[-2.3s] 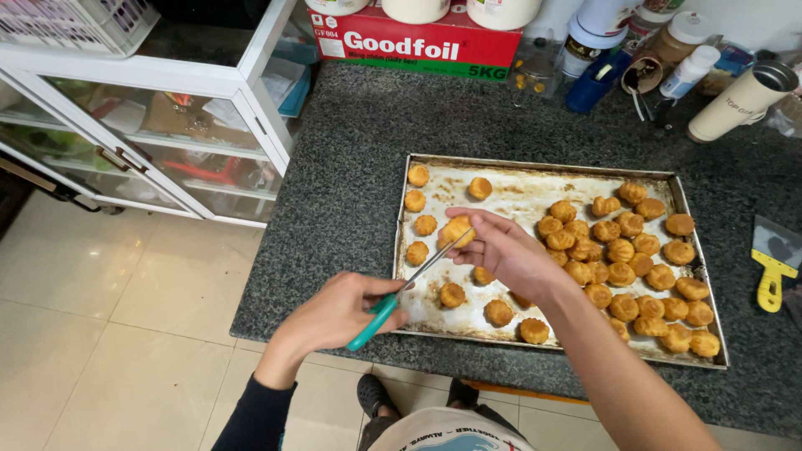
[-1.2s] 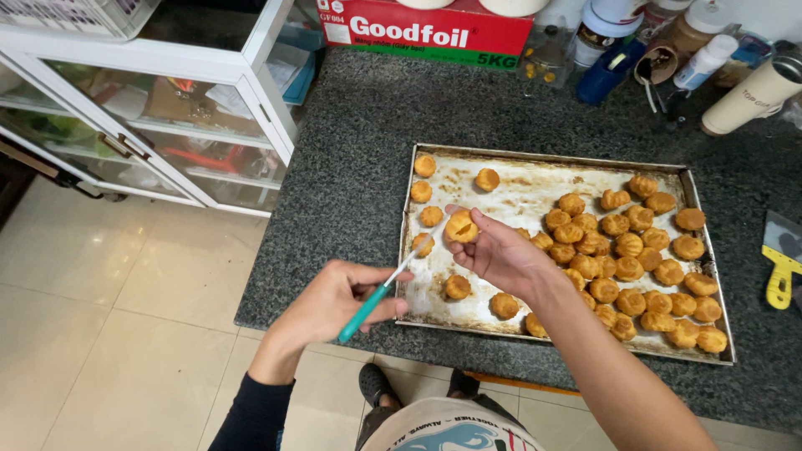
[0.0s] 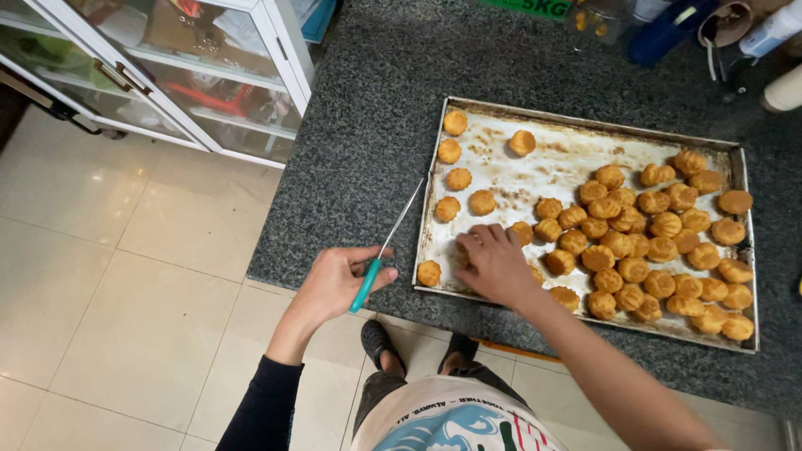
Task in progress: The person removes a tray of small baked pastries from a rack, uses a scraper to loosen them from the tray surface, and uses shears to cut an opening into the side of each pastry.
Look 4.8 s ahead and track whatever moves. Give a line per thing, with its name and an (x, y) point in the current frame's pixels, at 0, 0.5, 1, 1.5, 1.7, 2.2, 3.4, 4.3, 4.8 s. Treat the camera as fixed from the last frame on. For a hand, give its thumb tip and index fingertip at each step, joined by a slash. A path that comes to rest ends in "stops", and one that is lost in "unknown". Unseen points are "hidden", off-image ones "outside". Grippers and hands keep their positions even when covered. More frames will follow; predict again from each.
teal-handled scissors: (378, 257) (390, 245) (372, 243) (414, 255) (413, 253) (406, 252) (406, 265) (415, 264) (412, 269)
small golden pastry: (447, 209) (447, 209) (462, 175) (519, 168) (520, 171) (507, 171) (507, 188) (495, 205) (494, 211)
small golden pastry: (462, 256) (486, 253) (512, 250) stops
left hand: (395, 275)/(389, 255) (409, 259)/(399, 237) (387, 261)/(381, 243) (425, 283)/(434, 252) (425, 281)/(434, 250) (419, 279)/(428, 246) (417, 294)/(420, 260) (423, 291)/(420, 255) (422, 298)/(418, 263)
right hand: (461, 271)/(461, 239) (462, 228)/(469, 204) (462, 186)/(470, 164) (534, 157)/(496, 149) (536, 156)/(494, 147) (519, 168)/(499, 145) (523, 161)/(478, 161) (502, 186)/(468, 181) (501, 185)/(464, 183)

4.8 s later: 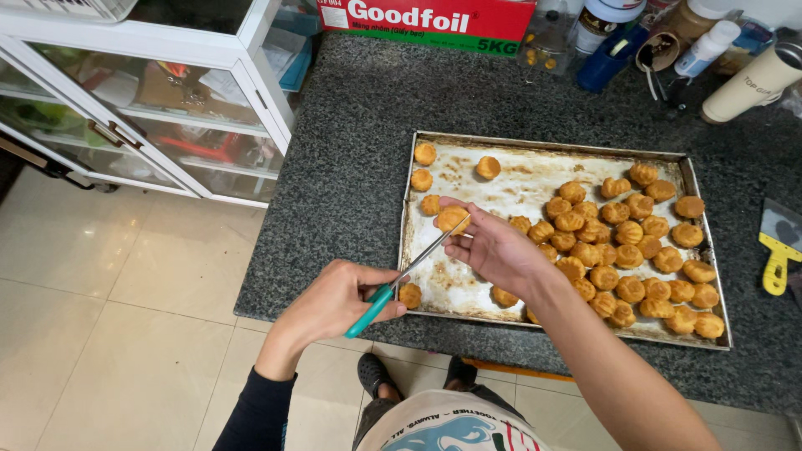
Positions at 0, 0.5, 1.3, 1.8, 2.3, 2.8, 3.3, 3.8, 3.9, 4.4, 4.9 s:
teal-handled scissors: (393, 284) (392, 285) (367, 282) (362, 283) (373, 272) (390, 270) (393, 277) (388, 281) (390, 279) stops
small golden pastry: (452, 220) (458, 221) (427, 252) (412, 269) stops
small golden pastry: (454, 221) (454, 221) (454, 221) (454, 221) (462, 215) (483, 175) (476, 189) (470, 198) (467, 203) (456, 217) (455, 218)
left hand: (403, 311)/(400, 280) (408, 313)/(414, 285) (383, 303)/(384, 281) (381, 301)/(375, 279) (389, 289)/(383, 269) (402, 293)/(413, 268) (404, 302)/(415, 273) (401, 303)/(404, 277) (400, 304)/(403, 276) (410, 303)/(409, 267) (406, 305)/(407, 274)
right hand: (469, 202)/(437, 203) (470, 208)/(449, 199) (432, 266)/(430, 242) (419, 274)/(423, 244) (461, 227)/(464, 206) (506, 182)/(477, 163) (498, 175)/(465, 172) (494, 176)/(462, 175) (487, 186)/(457, 183) (474, 198)/(443, 201) (472, 194)/(438, 205)

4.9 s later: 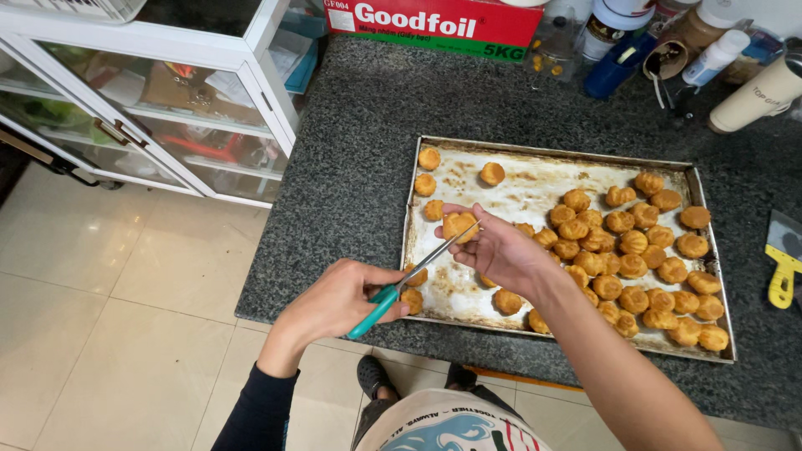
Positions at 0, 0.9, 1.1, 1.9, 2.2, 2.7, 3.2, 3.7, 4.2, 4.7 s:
teal-handled scissors: (399, 286) (353, 278) (335, 283) (348, 282) (368, 256) (398, 229) (408, 233) (405, 233) (408, 236) (403, 242)
small golden pastry: (460, 227) (444, 231) (440, 242) (417, 254) stops
small golden pastry: (434, 210) (434, 210) (434, 210) (434, 210) (439, 208) (489, 155) (492, 166) (486, 169) (473, 182) (461, 187)
left hand: (409, 313)/(410, 281) (366, 305)/(374, 278) (346, 305)/(354, 281) (359, 299)/(360, 282) (381, 271)/(377, 257) (409, 249)/(414, 232) (419, 256)/(428, 237) (414, 255)/(415, 235) (418, 261)/(415, 234) (412, 267)/(413, 243)
right hand: (476, 202)/(442, 212) (460, 223)/(444, 215) (442, 241)/(444, 227) (439, 228)/(455, 205) (429, 216)/(451, 197) (506, 149)/(482, 143) (518, 154)/(486, 155) (507, 156)/(477, 154) (491, 167)/(459, 173) (478, 169)/(445, 176)

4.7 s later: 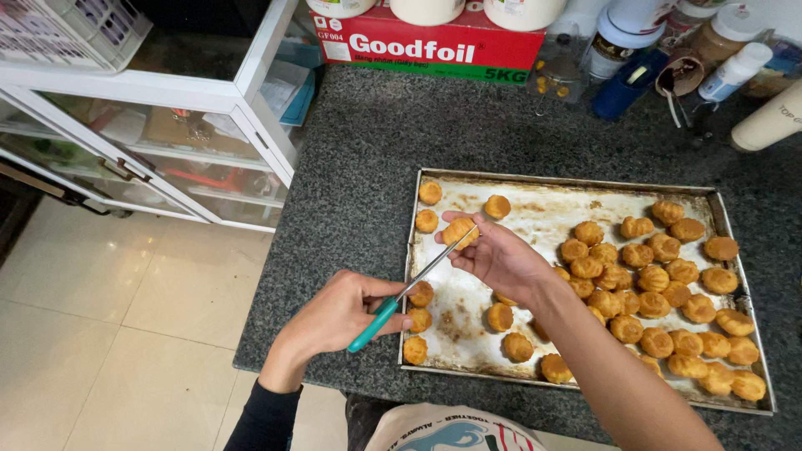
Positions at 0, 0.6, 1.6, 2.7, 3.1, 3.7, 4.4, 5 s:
teal-handled scissors: (400, 297) (370, 286) (371, 273) (403, 291) (397, 287) (407, 283) (403, 285) (376, 275)
small golden pastry: (460, 233) (448, 245) (422, 266) stops
small golden pastry: (426, 220) (426, 220) (425, 215) (485, 203) (476, 210) (467, 222) (466, 222) (442, 234)
left hand: (409, 326)/(410, 295) (389, 307)/(391, 283) (387, 287)/(384, 271) (419, 317)/(423, 289) (410, 314)/(408, 284) (416, 312)/(412, 280) (420, 313)/(425, 285) (394, 295)/(395, 273)
right hand: (477, 212)/(443, 218) (450, 250)/(443, 231) (425, 231)/(432, 202) (511, 191)/(471, 186) (499, 188)/(461, 187) (484, 200)/(446, 207) (481, 206)/(456, 201) (442, 240)/(443, 222)

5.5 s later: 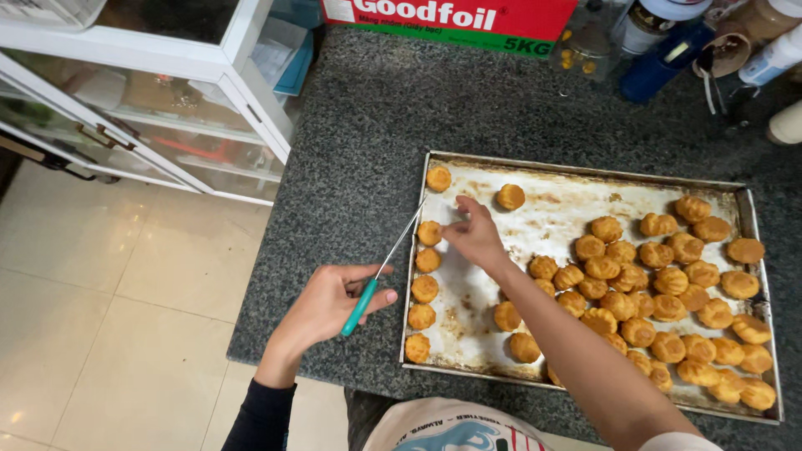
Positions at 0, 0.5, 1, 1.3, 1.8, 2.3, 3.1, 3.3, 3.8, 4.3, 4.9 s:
teal-handled scissors: (377, 276) (375, 259) (398, 271) (412, 289) (406, 296) (404, 295) (415, 294) (416, 294) (408, 288) (403, 300) (415, 292)
small golden pastry: (439, 179) (447, 179) (499, 183) (511, 194) (505, 205) (499, 209) (489, 226) (486, 228) (493, 227) (492, 221) (482, 233)
left hand: (394, 298)/(392, 275) (393, 277)/(386, 256) (412, 293)/(413, 268) (430, 321)/(436, 289) (422, 326)/(428, 292) (417, 326)/(412, 287) (427, 328)/(423, 290) (426, 327)/(428, 289) (425, 318)/(432, 284) (413, 329)/(409, 292) (415, 325)/(416, 299)
right hand: (443, 230)/(457, 200) (445, 193)/(450, 162) (514, 176)/(492, 165) (541, 172)/(499, 177) (537, 177)/(484, 178) (520, 183)/(482, 181) (506, 198)/(463, 205) (505, 200)/(459, 205) (509, 204)/(472, 200) (504, 209)/(482, 193) (494, 219)/(474, 202)

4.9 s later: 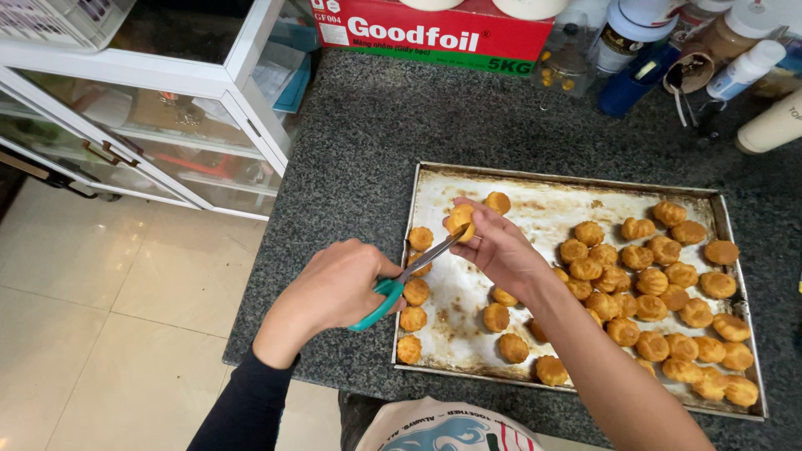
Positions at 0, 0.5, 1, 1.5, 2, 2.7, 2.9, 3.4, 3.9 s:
teal-handled scissors: (401, 278) (384, 274) (365, 272) (387, 257) (396, 259) (397, 279) (397, 280) (407, 275) (410, 282)
small golden pastry: (461, 222) (464, 212) (426, 216) stops
small golden pastry: (497, 203) (497, 203) (497, 203) (500, 198) (488, 181) (490, 202) (490, 203) (480, 218) (485, 222)
left hand: (401, 308)/(402, 285) (384, 306)/(389, 283) (374, 296)/(362, 275) (398, 280)/(383, 259) (407, 281)/(404, 262) (409, 311)/(418, 281) (408, 309)/(414, 278) (416, 308)/(415, 269) (419, 314)/(422, 280)
right hand: (473, 213)/(456, 200) (471, 206)/(452, 198) (423, 221)/(430, 207) (492, 217)/(503, 180) (498, 180)/(480, 181) (515, 180)/(471, 181) (514, 179)/(470, 181) (494, 197)/(454, 203) (501, 198)/(457, 206)

